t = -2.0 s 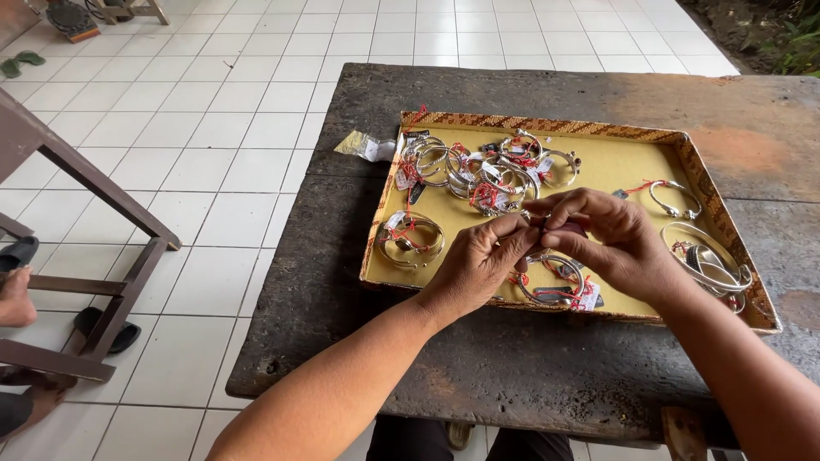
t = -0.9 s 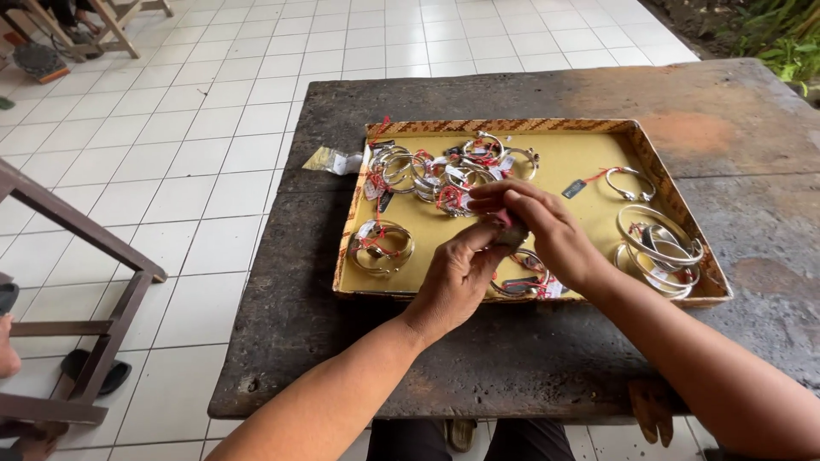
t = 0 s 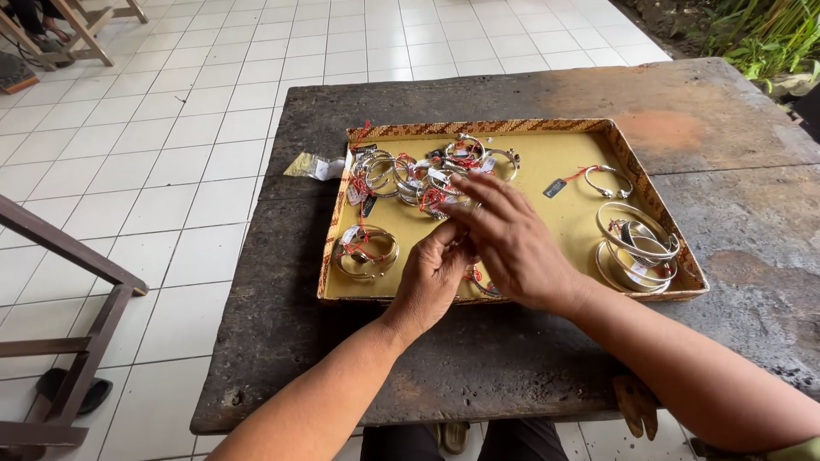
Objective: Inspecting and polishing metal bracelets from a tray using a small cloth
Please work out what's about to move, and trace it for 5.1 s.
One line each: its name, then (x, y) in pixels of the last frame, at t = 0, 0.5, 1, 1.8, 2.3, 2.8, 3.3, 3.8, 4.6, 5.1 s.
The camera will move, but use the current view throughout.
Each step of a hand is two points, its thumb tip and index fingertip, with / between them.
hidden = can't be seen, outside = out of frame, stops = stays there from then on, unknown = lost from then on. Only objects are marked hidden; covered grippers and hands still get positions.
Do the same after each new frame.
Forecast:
wide patterned silver cuff bracelet: (483, 233) (478, 233) (478, 233) (484, 227) (486, 218) (488, 210) (495, 237) (501, 242) (488, 247) (490, 246)
small maroon polishing cloth: hidden hidden (487, 244) (478, 264) (482, 255) (496, 228) (501, 215) (502, 217) (497, 237) (498, 230)
left hand: (479, 236)/(489, 240) (483, 232)/(501, 236) (480, 239)/(495, 240) (486, 228)/(489, 260) (478, 237)/(492, 251) (489, 246)/(490, 255) (502, 244)/(503, 248) (506, 256)/(505, 251) (496, 254)/(504, 241) (505, 260)/(507, 253)
right hand: (474, 232)/(440, 203) (499, 225)/(448, 193) (500, 225)/(453, 193) (481, 237)/(452, 197) (484, 213)/(467, 219) (479, 223)/(476, 190) (500, 182)/(470, 196) (501, 185)/(474, 197) (495, 191)/(471, 203) (491, 196)/(477, 210)

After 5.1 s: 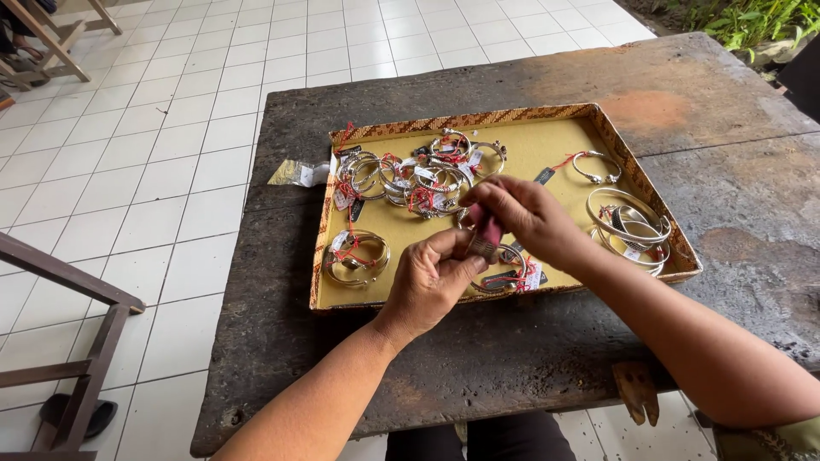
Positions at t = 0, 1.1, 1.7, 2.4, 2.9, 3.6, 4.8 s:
wide patterned silver cuff bracelet: (478, 241) (473, 237) (459, 227) (466, 229) (476, 245) (467, 228) (459, 240)
small maroon polishing cloth: (486, 224) (483, 221) (474, 222) (483, 227) (491, 209) (483, 226) (470, 243)
left hand: (493, 255)/(495, 247) (481, 246)/(483, 229) (477, 253)/(476, 227) (481, 260)/(484, 237) (477, 256)/(478, 234) (471, 260)/(474, 246) (482, 264)/(479, 248)
right hand: (476, 190)/(463, 205) (474, 190)/(460, 191) (448, 224)/(442, 201) (452, 247)/(450, 220) (468, 193)/(452, 201) (447, 252)/(446, 195) (453, 221)/(441, 192)

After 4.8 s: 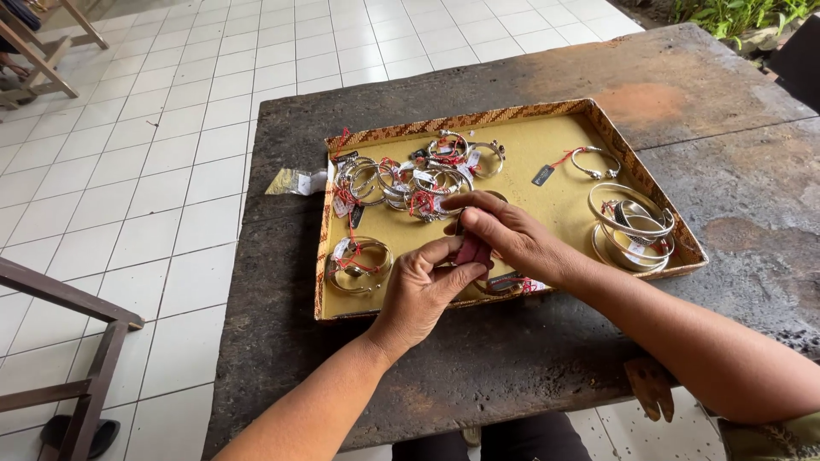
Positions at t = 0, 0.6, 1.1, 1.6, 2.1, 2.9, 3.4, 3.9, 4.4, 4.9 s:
wide patterned silver cuff bracelet: (461, 243) (464, 244) (466, 245) (467, 246) (463, 240) (471, 249) (480, 253) (469, 252) (477, 230) (443, 227)
small maroon polishing cloth: (473, 246) (474, 244) (478, 243) (481, 245) (482, 250) (489, 227) (499, 215) (493, 223) (511, 188) (462, 217)
left hand: (486, 267)/(481, 251) (482, 265)/(476, 260) (484, 273)/(476, 260) (486, 275)/(479, 252) (490, 280)/(482, 261) (490, 278)/(482, 258) (487, 276)/(476, 262) (483, 269)/(462, 247) (455, 243)/(443, 199) (438, 236)/(440, 208)
right hand: (454, 224)/(441, 195) (463, 210)/(451, 222) (455, 252)/(449, 218) (458, 260)/(449, 222) (452, 275)/(435, 227) (458, 230)/(452, 211) (468, 205)/(479, 230) (462, 223)/(478, 228) (483, 172)/(503, 201) (470, 209)/(463, 203)

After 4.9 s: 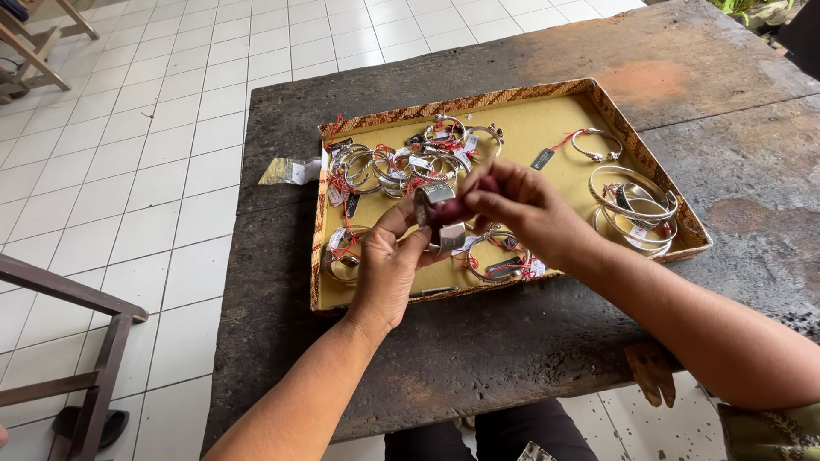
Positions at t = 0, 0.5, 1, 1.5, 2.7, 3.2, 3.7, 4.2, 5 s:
wide patterned silver cuff bracelet: (439, 215) (464, 232) (436, 236) (441, 251) (460, 238) (466, 233) (475, 245) (488, 254) (444, 229)
small maroon polishing cloth: (459, 205) (455, 241) (446, 233) (461, 229) (479, 214) (465, 224) (454, 233) (474, 219) (485, 188)
left hand: (434, 225)/(436, 196) (461, 258)/(453, 189) (444, 225)/(441, 196) (444, 227)/(446, 227) (480, 271)/(463, 207) (471, 265)/(466, 203) (446, 249)/(480, 236) (476, 275)/(484, 226) (430, 226)/(452, 204)
right hand: (467, 196)/(459, 191) (431, 243)/(449, 213) (441, 246)/(445, 209) (449, 244)/(434, 204) (453, 221)/(461, 205) (440, 239)/(443, 220) (456, 256)/(448, 240) (456, 251)/(455, 224) (472, 198)/(469, 180)

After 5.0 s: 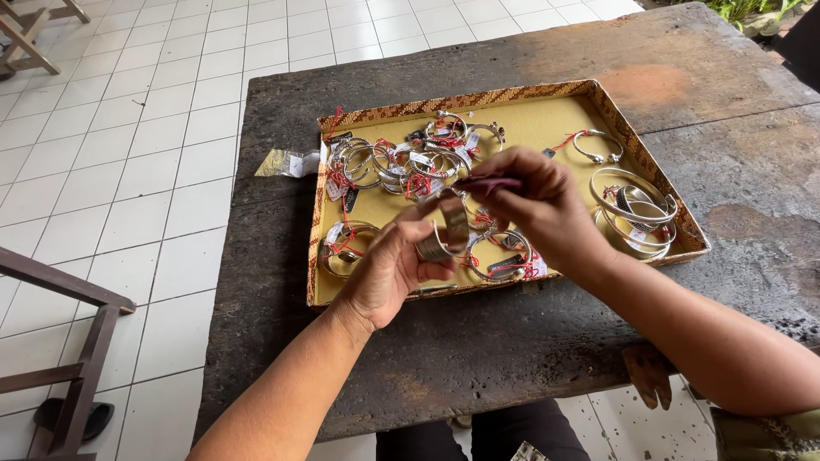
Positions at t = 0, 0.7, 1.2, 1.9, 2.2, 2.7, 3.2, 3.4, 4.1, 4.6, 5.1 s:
wide patterned silver cuff bracelet: (445, 227) (425, 237) (409, 234) (409, 197) (414, 197) (417, 211) (428, 222) (426, 221) (429, 222) (434, 216) (425, 227)
small maroon polishing cloth: (488, 186) (446, 203) (447, 219) (447, 238) (449, 245) (448, 248) (458, 226) (455, 224) (440, 250) (443, 251) (446, 253)
left hand: (432, 223)/(453, 201) (406, 203)/(451, 225) (398, 200)/(432, 227) (426, 217)/(404, 167) (428, 220)/(409, 159) (445, 246)/(420, 176) (467, 254)/(432, 170) (470, 268)/(432, 183) (393, 208)/(434, 171) (442, 233)/(431, 172) (417, 212)/(425, 187)
right hand: (475, 195)/(472, 177) (455, 224)/(442, 225) (444, 233)/(424, 229) (458, 233)/(429, 225) (459, 246)/(432, 222) (445, 255)/(430, 260) (458, 229)/(459, 233) (460, 227)/(458, 233) (436, 260)/(437, 259) (446, 250)/(422, 267) (452, 270)/(403, 232)

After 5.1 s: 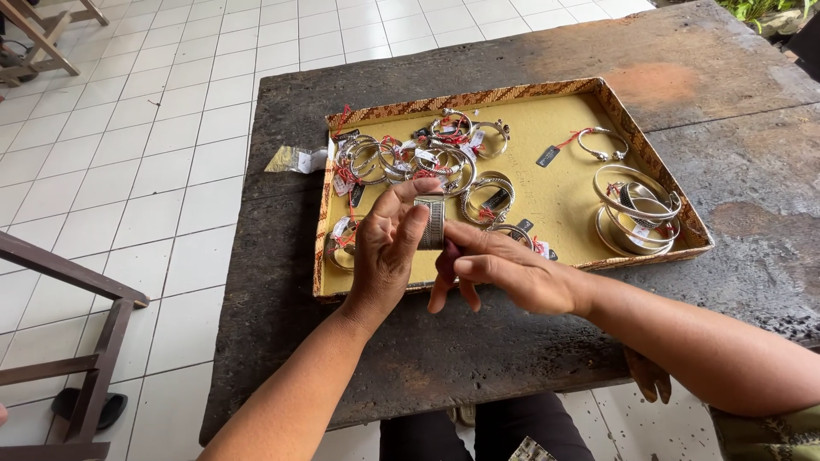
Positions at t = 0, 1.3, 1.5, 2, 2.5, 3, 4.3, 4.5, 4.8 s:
wide patterned silver cuff bracelet: (429, 222) (420, 221) (417, 231) (416, 235) (452, 224) (445, 213) (446, 192) (442, 186) (455, 191)
small maroon polishing cloth: (450, 247) (441, 248) (445, 239) (455, 216) (465, 194) (472, 202) (469, 191) (482, 164) (475, 182)
left hand: (421, 207)/(430, 183) (447, 223)/(444, 195) (399, 194)/(449, 210) (410, 193)/(433, 187) (426, 203)/(438, 217) (427, 207)/(439, 218) (438, 219)/(436, 229) (434, 214)/(434, 222) (449, 218)/(438, 226)
right hand: (455, 263)/(408, 227) (433, 262)/(434, 259) (436, 255)/(424, 249) (424, 263)/(424, 253) (468, 178)/(462, 213) (474, 198)/(446, 147) (467, 188)/(452, 190) (492, 161)/(468, 169) (479, 176)/(464, 178)

